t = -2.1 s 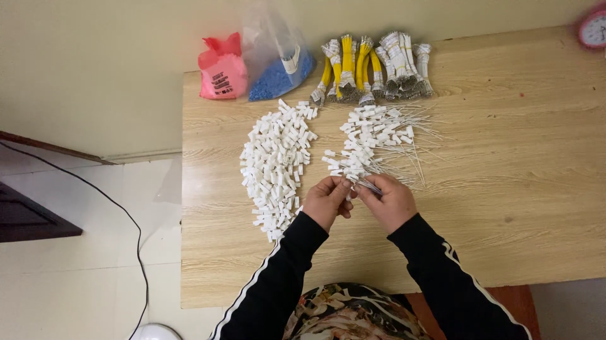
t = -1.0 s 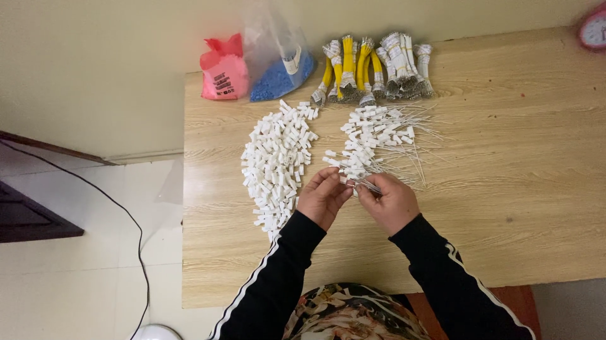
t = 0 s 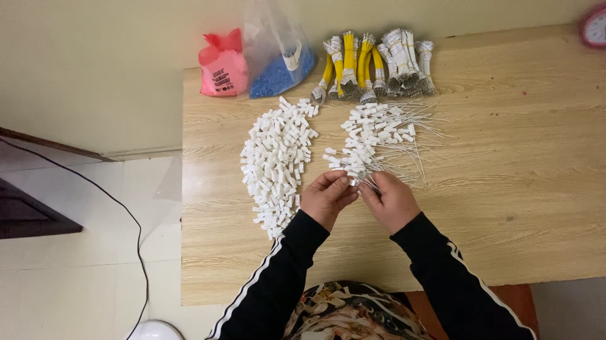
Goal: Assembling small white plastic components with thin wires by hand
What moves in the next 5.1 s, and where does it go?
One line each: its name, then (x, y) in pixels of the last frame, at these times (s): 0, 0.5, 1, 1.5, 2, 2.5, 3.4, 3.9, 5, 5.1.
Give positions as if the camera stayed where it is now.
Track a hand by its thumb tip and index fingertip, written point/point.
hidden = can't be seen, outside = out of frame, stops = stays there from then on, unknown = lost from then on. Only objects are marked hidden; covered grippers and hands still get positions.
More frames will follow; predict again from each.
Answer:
bunch of thin white wires: (372, 186) (374, 177) (401, 163) (379, 178) (379, 181) (377, 179) (381, 184) stops
small white plastic connector: hidden hidden hidden (346, 172) (355, 175) (353, 176) (359, 197) (355, 197) (357, 178) (357, 177)
left hand: (346, 179)/(344, 175) (313, 184)/(313, 174) (303, 211)/(299, 203) (344, 176)/(346, 167) (355, 175)/(356, 174) (351, 176)/(354, 176) (378, 199)/(373, 194) (373, 197)/(371, 195) (353, 179)/(354, 178) (354, 179)/(354, 179)
right hand: (363, 187)/(369, 186) (367, 176)/(374, 181) (397, 158)/(389, 150) (375, 176)/(374, 177) (369, 181)/(367, 184) (371, 175)/(366, 180) (382, 165)/(377, 166) (386, 163)/(379, 163) (373, 189)/(365, 181) (371, 189)/(364, 183)

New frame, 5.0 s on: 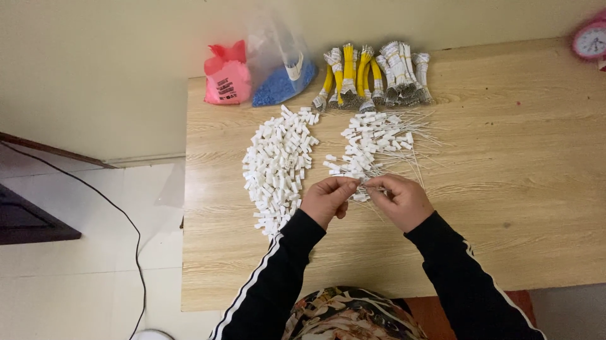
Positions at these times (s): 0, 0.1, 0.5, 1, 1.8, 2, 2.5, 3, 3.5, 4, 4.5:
bunch of thin white wires: (381, 191) (381, 191) (377, 189) (378, 191) (379, 191) (380, 191) (378, 191) (377, 193) (378, 176) (383, 185) (383, 199)
small white plastic connector: (357, 183) (357, 183) (354, 183) (343, 179) (351, 183) (350, 182) (355, 186) (357, 185) hidden hidden hidden
left hand: (353, 185)/(354, 183) (354, 185)/(355, 185) (352, 182)/(355, 184) (341, 182)/(344, 170) (345, 183)/(345, 176) (343, 182)/(345, 175) (350, 187)/(350, 177) (351, 185)/(351, 177) (313, 201)/(313, 192) (308, 275)/(301, 233) (315, 235)/(307, 216)
right hand: (373, 194)/(365, 186) (371, 194)/(364, 188) (366, 189)/(363, 184) (364, 192)/(365, 186) (368, 190)/(369, 185) (366, 190)/(369, 185) (365, 193)/(367, 186) (365, 191)/(368, 187) (368, 175)/(371, 170) (374, 186)/(380, 182) (372, 196)/(372, 195)

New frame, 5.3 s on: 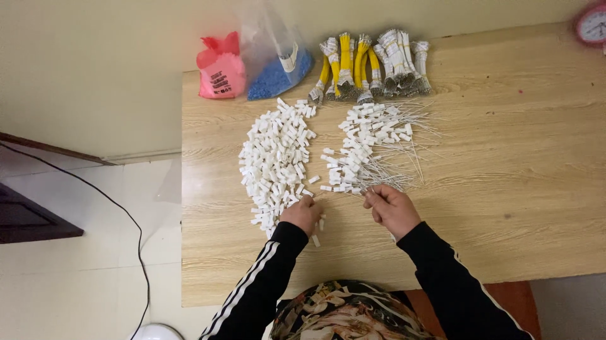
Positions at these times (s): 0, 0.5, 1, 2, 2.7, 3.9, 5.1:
bunch of thin white wires: (376, 197) (376, 197) (379, 183) (377, 183) (374, 181) (401, 157) (374, 177)
left hand: (317, 218)/(318, 214) (321, 215)/(316, 209) (349, 187)/(342, 173) (346, 184)/(348, 171) (350, 185)/(354, 174) (319, 182)/(319, 177) (350, 171)/(354, 169)
right hand: (370, 195)/(367, 197) (369, 194)/(366, 198) (364, 182)/(364, 180) (364, 182)/(364, 179) (365, 182)/(366, 181) (395, 156)/(392, 144) (362, 177)/(362, 175)

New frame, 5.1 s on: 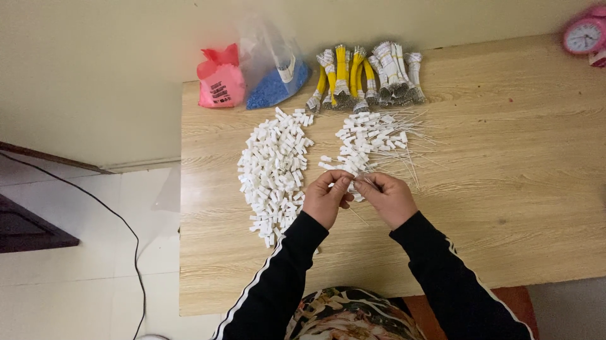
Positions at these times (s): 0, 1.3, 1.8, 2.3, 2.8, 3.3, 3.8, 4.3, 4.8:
left hand: (347, 178)/(351, 176) (339, 171)/(340, 171) (341, 173)/(340, 175) (344, 172)/(342, 174) (327, 242)/(319, 225) (347, 187)/(349, 181) (347, 184)/(348, 182) stops
right hand: (358, 184)/(358, 182) (357, 183)/(359, 180) (359, 182)/(359, 178) (358, 181)/(360, 177) (371, 171)/(368, 167) (363, 183)/(361, 184) (361, 190)/(358, 187) stops

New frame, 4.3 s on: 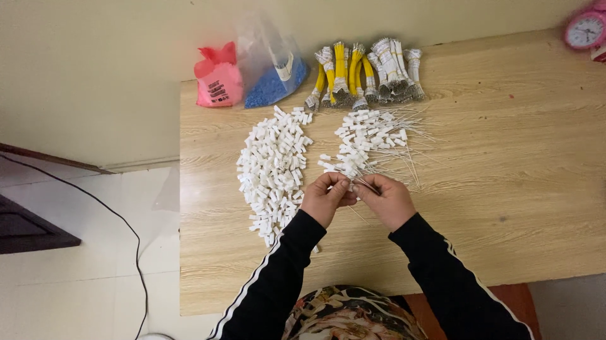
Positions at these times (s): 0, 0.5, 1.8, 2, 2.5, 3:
bunch of thin white wires: (368, 186) (367, 186) (366, 184) (363, 183) (353, 186) (371, 174)
left hand: (345, 182)/(347, 182) (345, 180)/(347, 183) (341, 176)/(340, 177) (342, 175)/(340, 177) (336, 178)/(334, 179) (320, 254)/(320, 249)
right hand: (356, 187)/(355, 182) (357, 189)/(357, 183) (358, 187)/(359, 187) (357, 185)/(359, 184) (348, 187)/(349, 188) (367, 169)/(365, 166)

